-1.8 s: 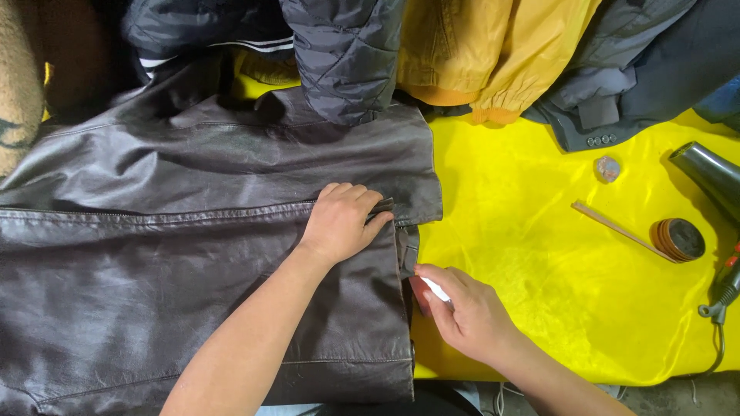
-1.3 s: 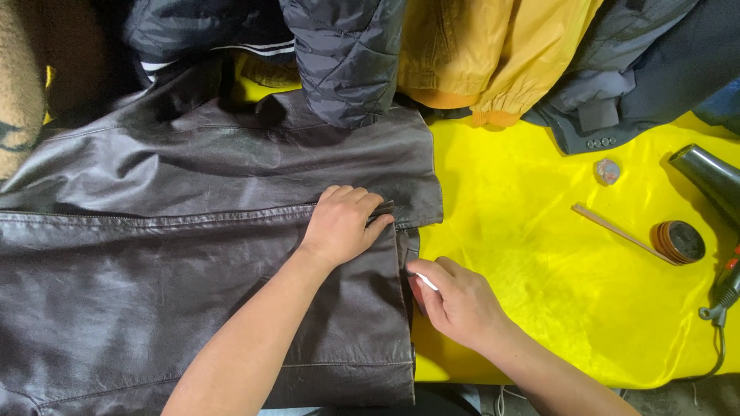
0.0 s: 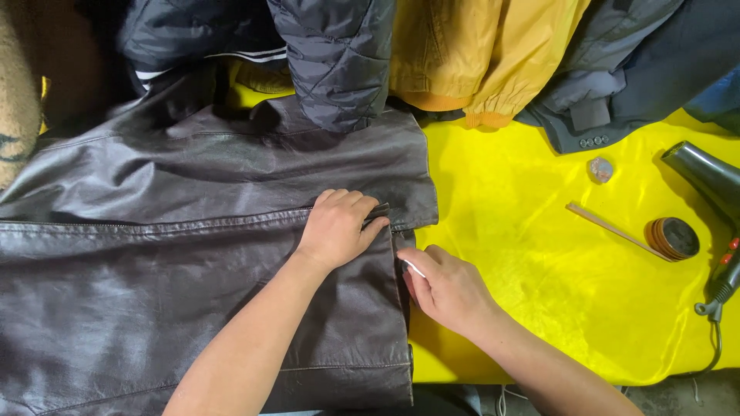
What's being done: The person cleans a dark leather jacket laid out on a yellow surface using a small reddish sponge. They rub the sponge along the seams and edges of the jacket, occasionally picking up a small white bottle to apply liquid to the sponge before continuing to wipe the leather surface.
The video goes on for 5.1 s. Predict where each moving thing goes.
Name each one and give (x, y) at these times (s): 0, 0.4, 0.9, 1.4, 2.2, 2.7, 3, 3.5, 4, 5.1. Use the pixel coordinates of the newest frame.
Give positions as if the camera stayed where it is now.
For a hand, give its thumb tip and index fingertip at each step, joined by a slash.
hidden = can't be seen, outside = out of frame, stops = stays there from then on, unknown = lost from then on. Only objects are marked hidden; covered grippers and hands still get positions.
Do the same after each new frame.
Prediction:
small white-capped spray bottle: (415, 270) (415, 271) (414, 270) (479, 207) (549, 131) stops
small reddish sponge: (411, 296) (411, 296) (411, 296) (411, 296) (411, 296) (411, 296) (411, 268) (402, 249) (408, 283) (409, 315)
dark leather jacket: (216, 253) (216, 252) (215, 252) (221, 249) (221, 239) (221, 242) (211, 249) stops
left hand: (385, 221)/(374, 206) (384, 221)/(374, 206) (383, 220)/(373, 206) (382, 221)/(372, 207) (381, 218)/(369, 206) (381, 219)/(374, 197) (378, 218)/(371, 214) (389, 285)/(377, 233) (374, 267)/(379, 229) (379, 265)/(380, 227)
right hand: (413, 270)/(397, 254) (412, 270)/(397, 256) (411, 269)/(395, 254) (471, 223)/(477, 192) (539, 138)/(552, 124) (526, 168)/(554, 142) (408, 291)/(404, 262) (395, 256)/(393, 233) (398, 294)/(391, 283) (399, 322)/(396, 316)

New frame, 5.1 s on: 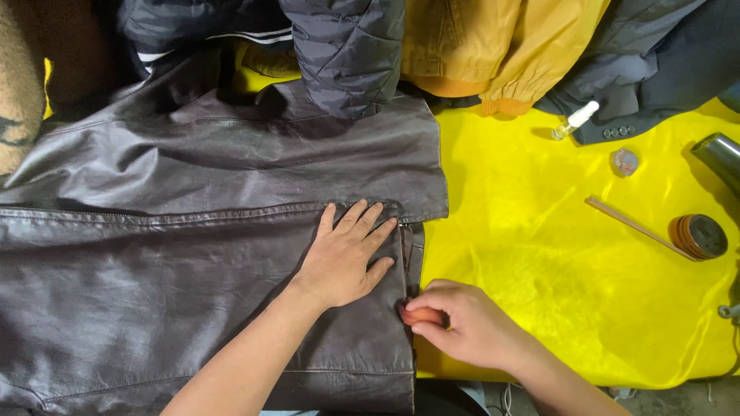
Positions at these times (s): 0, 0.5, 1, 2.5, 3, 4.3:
small reddish sponge: (422, 314) (420, 299) (416, 313) (421, 260) (423, 258) (406, 229)
right hand: (410, 320)/(408, 313) (409, 308)/(404, 296) (406, 322)/(401, 313) (416, 278)/(412, 250) (419, 271)/(415, 242) (400, 238)/(401, 225)

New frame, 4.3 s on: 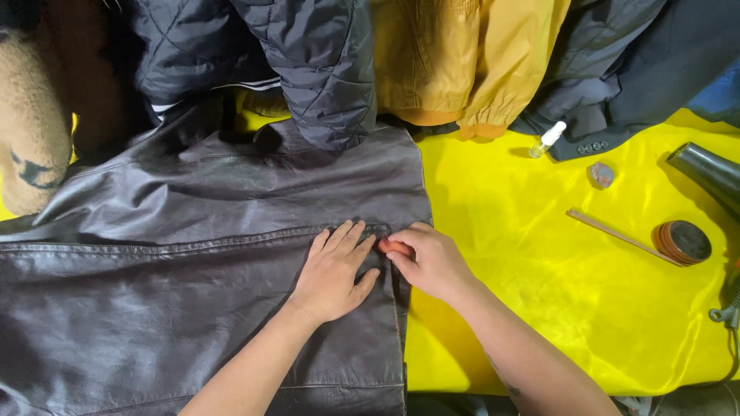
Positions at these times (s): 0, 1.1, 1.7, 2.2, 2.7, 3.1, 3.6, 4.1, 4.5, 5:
small reddish sponge: (395, 247) (401, 258) (401, 274) (409, 298) (414, 323) (404, 281) (399, 259) (410, 305) (404, 316) (402, 299)
dark leather jacket: (212, 267) (225, 263) (219, 266) (222, 266) stops
left hand: (374, 274)/(371, 240) (375, 238)/(369, 227) stops
right hand: (388, 256)/(389, 243) (394, 264)/(388, 252) (398, 283)/(391, 271) (404, 307)/(398, 298) (410, 332)/(403, 329) (402, 292)/(396, 279) (396, 269)/(392, 255) (409, 308)/(401, 306) (402, 324)/(396, 316) (403, 310)/(394, 295)

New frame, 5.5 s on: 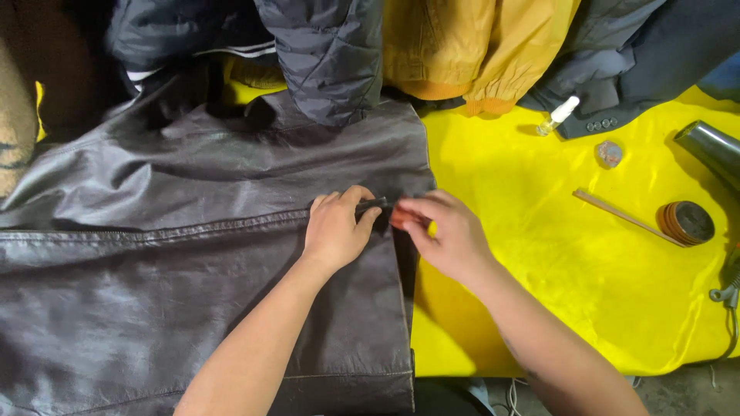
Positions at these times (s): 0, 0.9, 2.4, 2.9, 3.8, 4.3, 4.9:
small reddish sponge: (407, 217) (387, 248) (404, 278) (409, 300) (412, 319) (401, 267) (412, 295)
right hand: (406, 230)/(399, 210) (388, 250)/(379, 246) (406, 287)/(396, 274) (411, 313)/(397, 299) (412, 322)/(401, 316) (402, 279)/(393, 264) (415, 302)/(404, 290)

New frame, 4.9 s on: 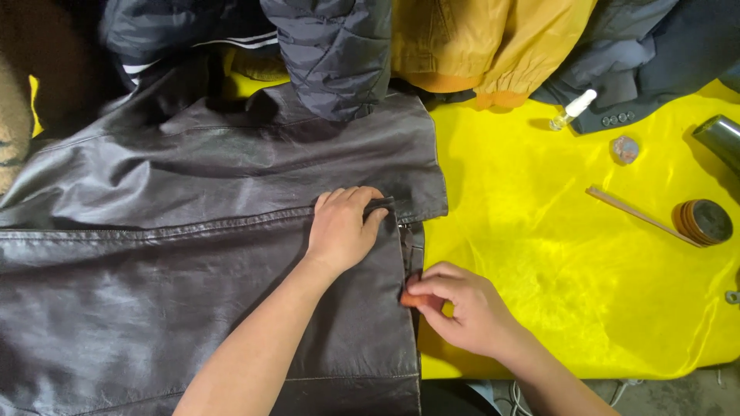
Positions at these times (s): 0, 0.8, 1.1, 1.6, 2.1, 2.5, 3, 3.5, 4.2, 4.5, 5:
small reddish sponge: (416, 296) (399, 217) (403, 206) (418, 250) (389, 233) (399, 218) (407, 230) (406, 294) (420, 324) (405, 278) (412, 261)
dark leather jacket: (222, 250) (213, 249) stops
left hand: (383, 209)/(380, 199) (372, 203)/(378, 202) (368, 200)/(374, 200) (375, 203)/(381, 197) (367, 217)/(382, 198) (369, 213)/(377, 195) (373, 212)/(375, 190) (383, 213)/(375, 201) stops
right hand: (419, 303)/(407, 291) (398, 223)/(387, 209) (403, 216)/(395, 195) (417, 255)/(405, 244) (396, 238)/(383, 237) (400, 229)/(386, 220) (406, 240)/(394, 228) (405, 297)/(400, 293) (422, 325)/(409, 314) (403, 285)/(396, 272) (409, 276)/(404, 248)

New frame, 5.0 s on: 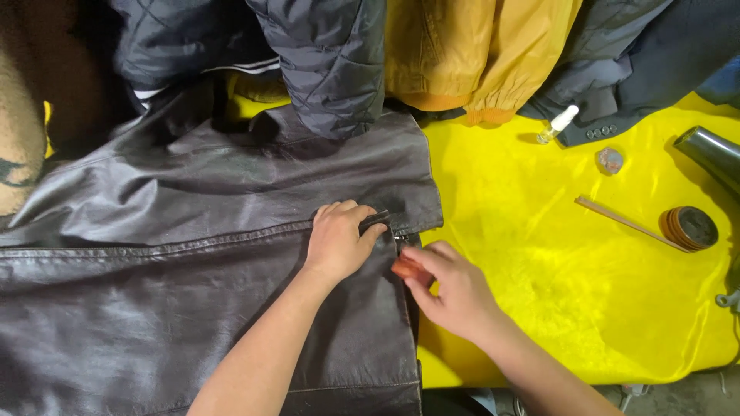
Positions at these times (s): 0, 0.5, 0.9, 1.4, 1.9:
small reddish sponge: (412, 269) (416, 268) (433, 298) (426, 229) (426, 233)
left hand: (380, 226)/(374, 215) (382, 225)/(374, 216) (376, 221)/(377, 212) (345, 232)/(358, 224) (347, 231)/(345, 225)
right hand: (409, 284)/(403, 257) (413, 284)/(405, 262) (430, 303)/(417, 288) (429, 237)/(424, 220) (429, 240)/(425, 221)

